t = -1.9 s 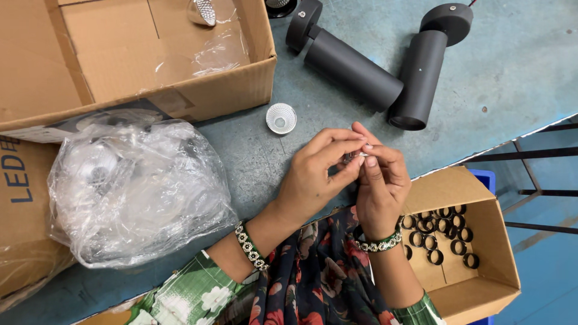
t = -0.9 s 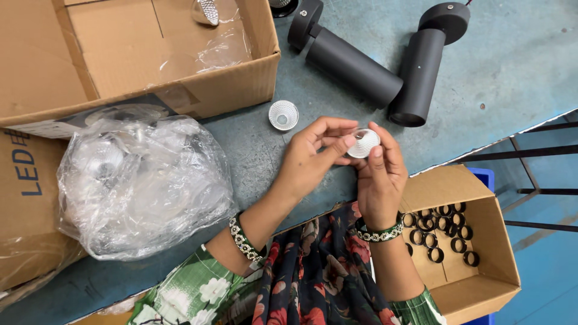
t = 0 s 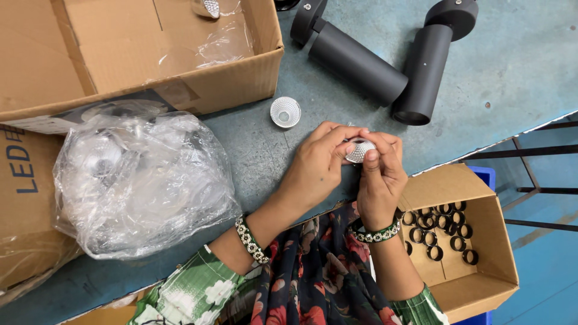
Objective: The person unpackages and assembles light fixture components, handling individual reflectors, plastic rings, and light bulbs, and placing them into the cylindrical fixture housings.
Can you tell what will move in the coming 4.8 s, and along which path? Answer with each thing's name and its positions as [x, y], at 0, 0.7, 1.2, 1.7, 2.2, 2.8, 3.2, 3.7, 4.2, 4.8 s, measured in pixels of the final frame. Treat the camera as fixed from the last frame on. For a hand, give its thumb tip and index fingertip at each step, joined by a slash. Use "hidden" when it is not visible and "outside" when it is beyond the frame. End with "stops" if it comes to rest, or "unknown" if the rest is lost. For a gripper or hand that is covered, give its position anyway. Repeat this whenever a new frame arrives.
silver faceted reflector cup: [359, 150] [367, 142] [358, 127] [360, 140] [363, 152] [366, 154] [364, 158] [361, 157] [361, 147] [364, 154]
left hand: [346, 145]/[359, 129] [354, 145]/[360, 125] [342, 128]/[354, 120] [362, 154]/[351, 129] [357, 152]/[360, 135] [363, 149]/[366, 131] [367, 158]/[361, 145] [366, 157]/[356, 146] [355, 142]/[353, 136] [356, 149]/[371, 132]
right hand: [369, 149]/[363, 133] [373, 146]/[372, 123] [361, 152]/[374, 120] [384, 150]/[370, 126] [371, 150]/[361, 134] [381, 150]/[368, 138] [380, 152]/[370, 142] [377, 153]/[369, 148] [379, 150]/[367, 127] [380, 158]/[370, 141]

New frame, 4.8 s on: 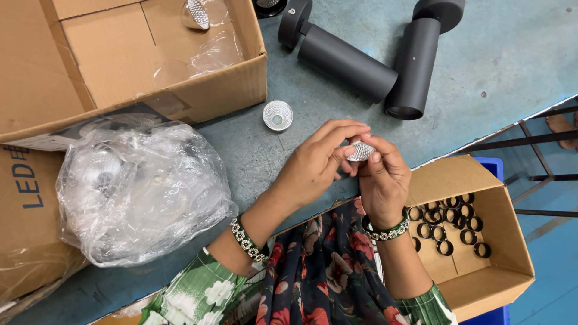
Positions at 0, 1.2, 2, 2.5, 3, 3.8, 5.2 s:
silver faceted reflector cup: [359, 152] [356, 154] [372, 129] [366, 151] [360, 149] [357, 142] [363, 147]
left hand: [351, 147]/[365, 128] [360, 156]/[361, 139] [373, 152]/[376, 112] [364, 171]/[381, 138] [356, 155]/[361, 134] [347, 148]/[350, 128] [352, 154]/[359, 126]
right hand: [376, 154]/[366, 138] [370, 153]/[366, 149] [392, 158]/[378, 119] [383, 151]/[371, 128] [366, 147]/[361, 129] [362, 151]/[362, 122] [372, 150]/[367, 127]

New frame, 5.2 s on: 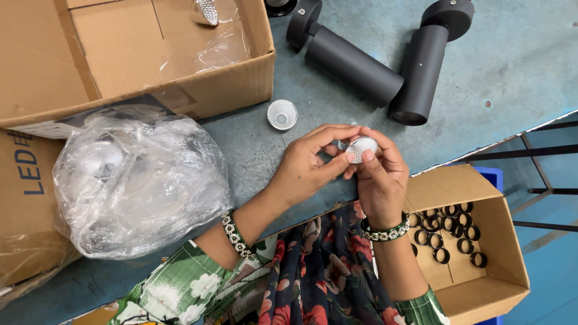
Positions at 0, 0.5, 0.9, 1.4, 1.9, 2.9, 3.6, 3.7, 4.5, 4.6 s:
silver faceted reflector cup: [360, 149] [355, 148] [357, 152] [347, 150] [351, 150] [350, 143] [351, 148] [350, 151] [348, 140] [349, 141]
left hand: [349, 156]/[358, 128] [344, 152]/[354, 130] [350, 157]/[356, 129] [341, 142]/[348, 129] [348, 146]/[349, 131] [345, 142]/[346, 128] [349, 150]/[354, 131] [349, 154]/[353, 135] [345, 142]/[350, 125] [346, 143]/[352, 126]
right hand: [369, 153]/[365, 130] [371, 150]/[360, 130] [367, 151]/[364, 135] [353, 152]/[351, 135] [364, 142]/[362, 137] [371, 147]/[366, 129] [366, 148]/[350, 130] [366, 148]/[349, 130] [370, 142]/[353, 124] [369, 144]/[356, 125]

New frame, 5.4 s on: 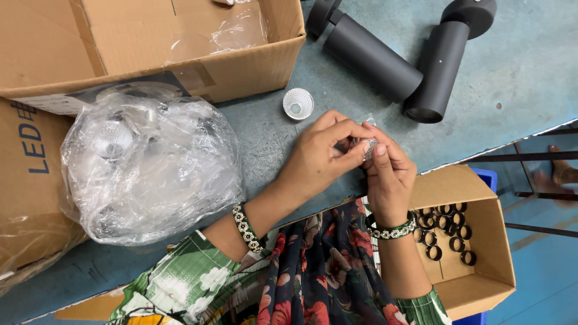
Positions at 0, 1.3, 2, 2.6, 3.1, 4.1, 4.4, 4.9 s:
silver faceted reflector cup: [368, 149] [367, 146] [357, 152] [357, 153] [359, 148] [353, 149] [354, 151] [364, 145]
left hand: [367, 146]/[368, 135] [364, 140]/[361, 136] [367, 152]/[357, 141] [366, 154]/[354, 144] [356, 139]/[349, 137] [348, 137]/[352, 133] [352, 137]/[354, 132] [357, 132]/[368, 130]
right hand: [381, 146]/[368, 127] [389, 146]/[377, 130] [373, 148]/[369, 139] [374, 150]/[369, 141] [386, 151]/[371, 131] [341, 163]/[358, 128] [341, 162]/[355, 129] [379, 150]/[374, 126]

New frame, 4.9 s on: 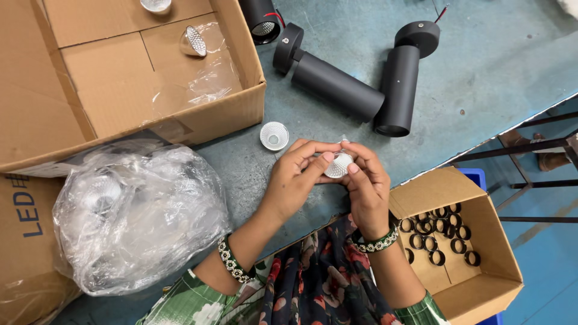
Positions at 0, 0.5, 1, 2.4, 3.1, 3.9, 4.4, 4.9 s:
silver faceted reflector cup: [338, 164] [339, 160] [339, 162] [340, 159] [344, 166] [316, 21] [257, 16] [222, 13]
left hand: [328, 154]/[340, 150] [337, 164]/[342, 146] [339, 168]/[342, 150] [339, 169]/[336, 160] [337, 165]/[342, 154] [290, 50]/[290, 22] outside [290, 9]/outside
right hand: [353, 167]/[345, 145] [353, 163]/[347, 151] [353, 164]/[347, 158] [342, 170]/[346, 162] [351, 163]/[351, 155] [374, 168]/[368, 146] [359, 175]/[359, 156] [360, 172]/[356, 157]

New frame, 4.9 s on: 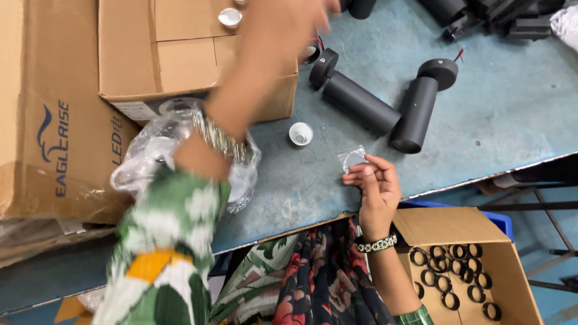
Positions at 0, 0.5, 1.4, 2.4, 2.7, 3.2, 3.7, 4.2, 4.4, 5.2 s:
silver faceted reflector cup: [278, 33] [261, 34] [261, 34] hidden hidden hidden hidden hidden hidden hidden
silver faceted reflector cup: [301, 134] [311, 142] [312, 151] [311, 136] stops
clear lens in plastic sleeve: [352, 160] [352, 160] [351, 158] [358, 170] [353, 165] [352, 169] [353, 176] [357, 189] [360, 179] [355, 177]
left hand: [326, 32]/[329, 17] [308, 159]/[312, 128] [325, 164]/[327, 144] [334, 166]/[334, 162] [334, 166]/[332, 164] [333, 165]/[330, 163] [337, 170]/[335, 174] [337, 166]/[333, 170] [334, 161]/[332, 162] [333, 171]/[331, 167]
right hand: [368, 169]/[367, 157] [367, 167]/[364, 158] [355, 152]/[366, 139] [367, 153]/[368, 152] [365, 150]/[365, 150] [349, 166]/[354, 152] [354, 174]/[359, 165] [360, 180]/[359, 174] [364, 171]/[365, 166] [356, 172]/[358, 163]

